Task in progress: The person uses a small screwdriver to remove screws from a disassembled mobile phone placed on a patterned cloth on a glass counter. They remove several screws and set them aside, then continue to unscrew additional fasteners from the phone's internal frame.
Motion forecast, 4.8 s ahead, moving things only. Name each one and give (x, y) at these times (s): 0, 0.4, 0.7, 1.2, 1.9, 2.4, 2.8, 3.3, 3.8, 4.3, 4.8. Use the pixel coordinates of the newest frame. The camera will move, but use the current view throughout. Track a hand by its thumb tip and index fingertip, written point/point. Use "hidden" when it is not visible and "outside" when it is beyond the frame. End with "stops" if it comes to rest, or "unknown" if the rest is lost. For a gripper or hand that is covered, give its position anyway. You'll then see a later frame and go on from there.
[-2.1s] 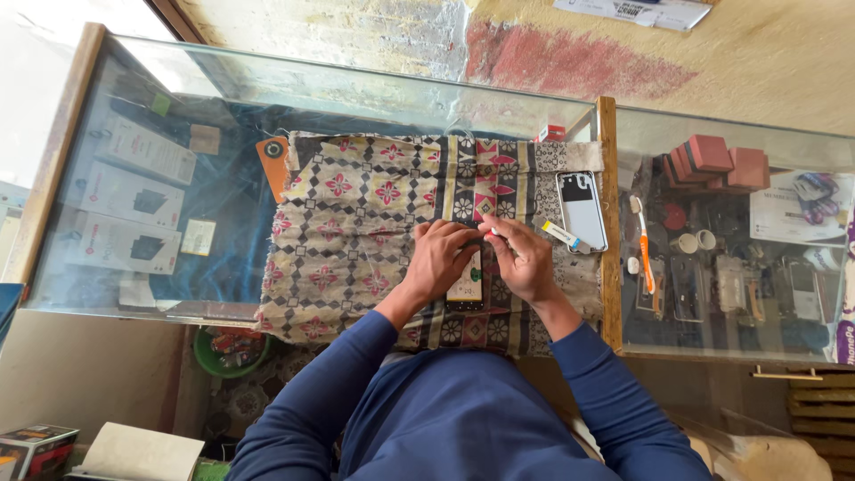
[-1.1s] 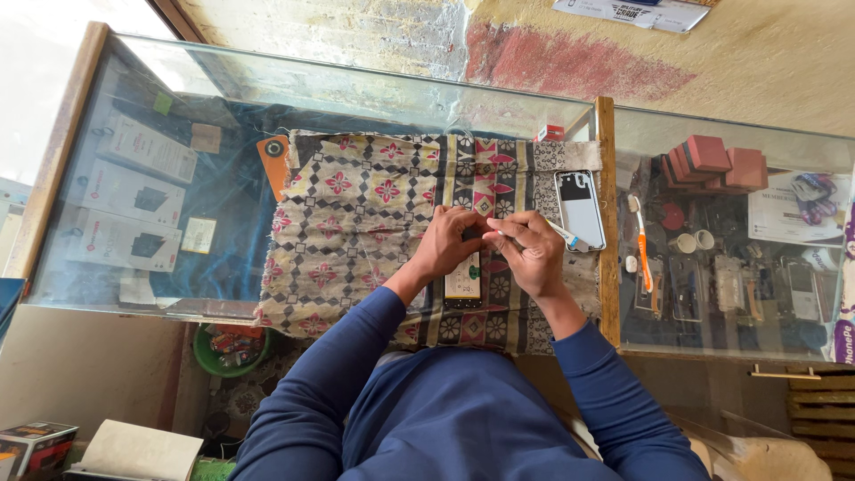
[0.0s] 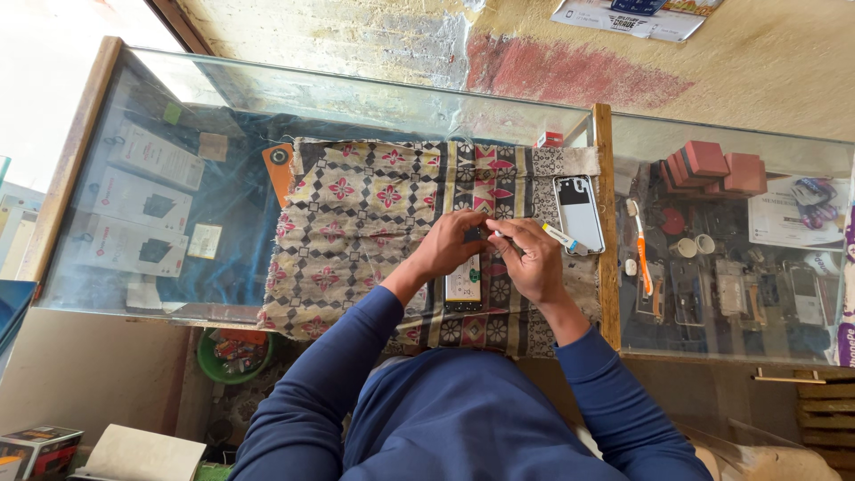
small red and white screwdriver: (494, 234) (499, 234) (500, 231) (504, 217) (495, 220) (485, 219) (492, 219) (492, 223) (496, 216) (489, 220) (489, 219)
left hand: (490, 247)/(489, 222) (489, 247)/(488, 229) (490, 245)/(489, 230) (457, 245)/(455, 220) (457, 247)/(455, 219) (466, 240)/(466, 221) (482, 227)/(489, 218) (482, 227)/(489, 217) (483, 227)/(482, 214) (475, 250)/(463, 217) (470, 255)/(452, 220)
right hand: (490, 238)/(491, 221) (491, 236)/(494, 219) (490, 237)/(497, 215) (497, 219)/(505, 199) (489, 223)/(486, 200) (487, 222)/(479, 200) (491, 219)/(487, 201) (481, 231)/(479, 207) (488, 218)/(503, 212) (483, 226)/(484, 209) (481, 226)/(483, 201)

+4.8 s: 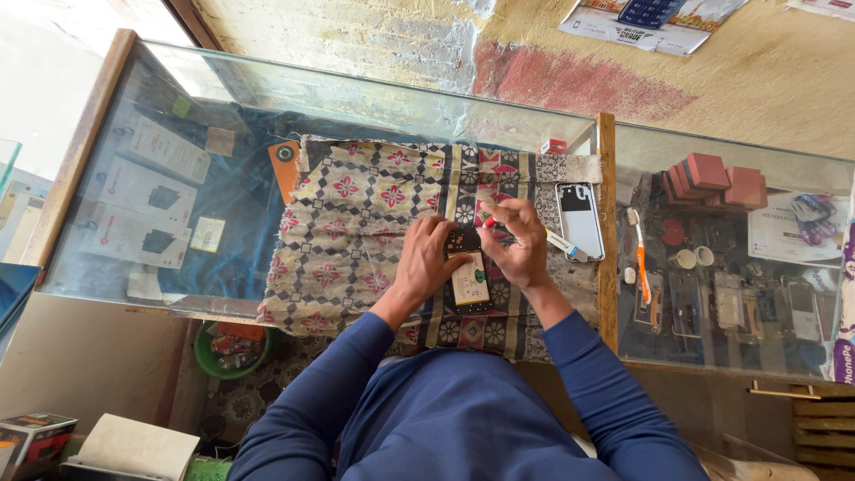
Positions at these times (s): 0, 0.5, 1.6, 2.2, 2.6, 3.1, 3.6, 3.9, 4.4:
left hand: (470, 258)/(454, 223) (467, 283)/(445, 228) stops
right hand: (482, 230)/(485, 205) (489, 218)/(498, 198) (487, 222)/(490, 197) (495, 210)/(498, 186) (486, 213)/(487, 188) (485, 211)/(489, 190) stops

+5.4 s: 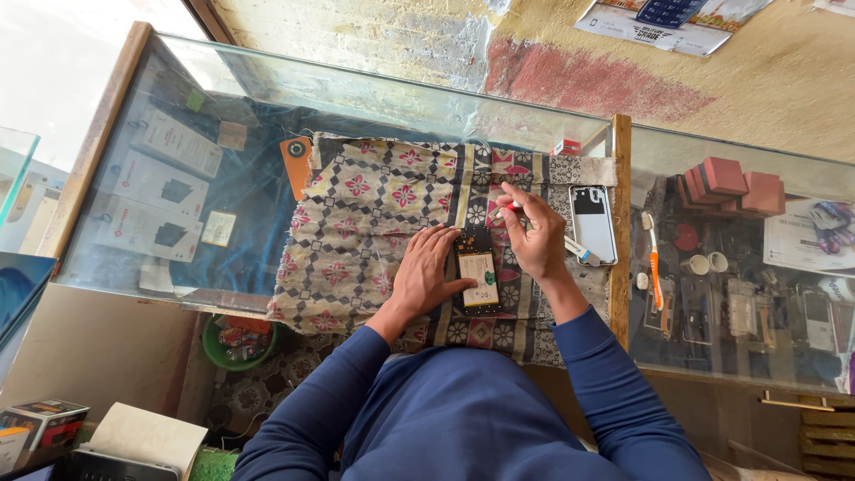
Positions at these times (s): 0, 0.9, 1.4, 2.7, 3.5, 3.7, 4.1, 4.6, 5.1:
small red and white screwdriver: (508, 207) (480, 223) (485, 220) (487, 218) (489, 217) (496, 209) stops
right hand: (503, 208)/(505, 184) (478, 225)/(464, 204) (485, 222)/(482, 203) (485, 219)/(478, 200) (483, 221)/(481, 194) (488, 211)/(490, 186) (491, 208)/(492, 184) (491, 206)/(493, 183) (487, 213)/(493, 189)

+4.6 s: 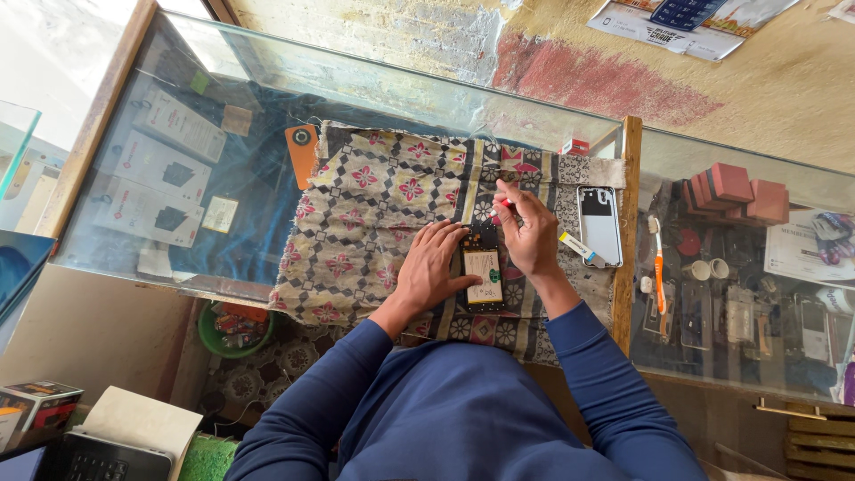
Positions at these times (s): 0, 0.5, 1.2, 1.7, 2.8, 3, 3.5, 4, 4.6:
small red and white screwdriver: (502, 204) (501, 208) (490, 205) (489, 204) (494, 207) (497, 205) (491, 208) (505, 220) (505, 224)
right hand: (497, 203)/(500, 181) (493, 210)/(499, 186) (484, 209)/(488, 188) (485, 208)/(483, 186) (483, 207)/(485, 188) (492, 205)/(485, 187) (483, 212)/(483, 189) (500, 221)/(504, 195) (502, 226)/(508, 202)

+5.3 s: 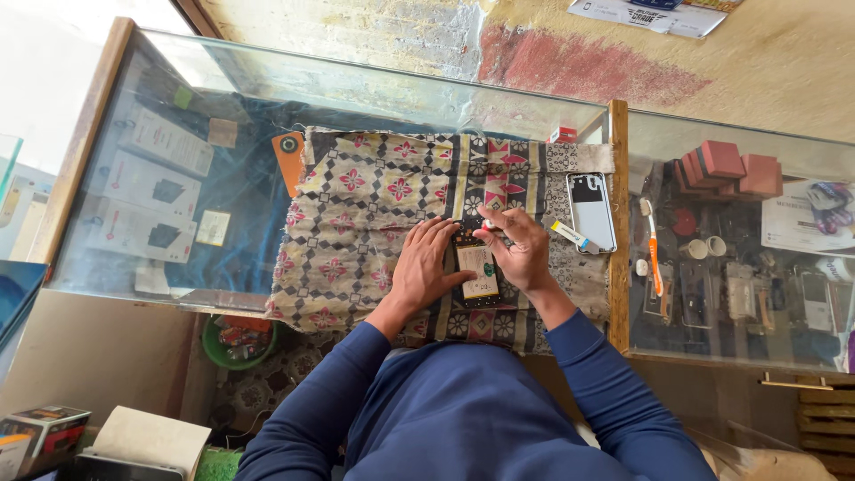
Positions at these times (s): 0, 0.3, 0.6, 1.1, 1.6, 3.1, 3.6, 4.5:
left hand: (473, 276)/(454, 222) (469, 277)/(450, 222) (468, 277)/(450, 222) (469, 276)/(453, 221) (463, 239)/(468, 228) (446, 244)/(443, 232) (459, 261)/(447, 231) (459, 261)/(447, 230)
right hand: (476, 233)/(480, 207) (472, 243)/(470, 218) (474, 234)/(470, 209) (480, 233)/(467, 212) (470, 242)/(467, 219) (477, 227)/(477, 205) (470, 230)/(472, 207) (470, 233)/(475, 213)

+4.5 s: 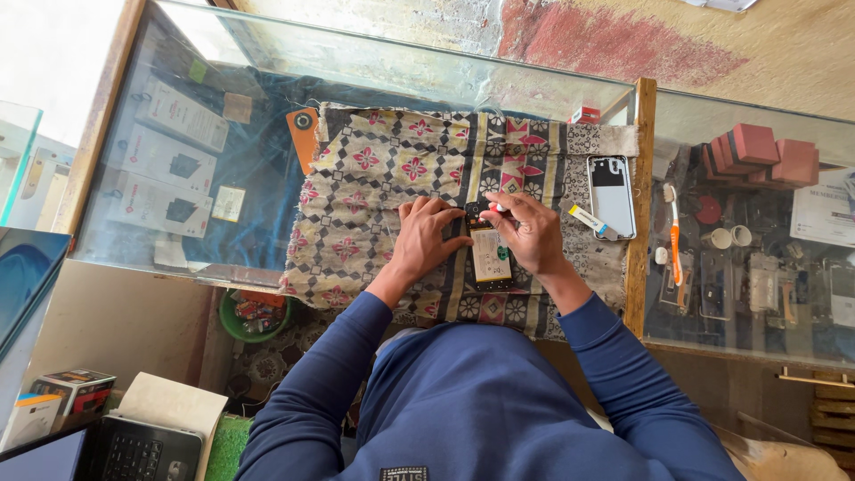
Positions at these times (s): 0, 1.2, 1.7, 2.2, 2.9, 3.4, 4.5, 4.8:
small red and white screwdriver: (492, 210) (482, 214) (483, 211) (483, 210) (482, 208) (489, 191) stops
left hand: (472, 243)/(461, 212) (477, 224)/(474, 217) (475, 224)/(475, 213) (487, 223)/(478, 205) (479, 222)/(473, 206) (452, 209)/(450, 195) (469, 231)/(462, 198) (470, 232)/(461, 198)
right hand: (484, 216)/(490, 195) (475, 214)/(469, 196) (478, 212)/(471, 195) (478, 216)/(474, 194) (477, 221)/(476, 195) (484, 199)/(488, 176) stops

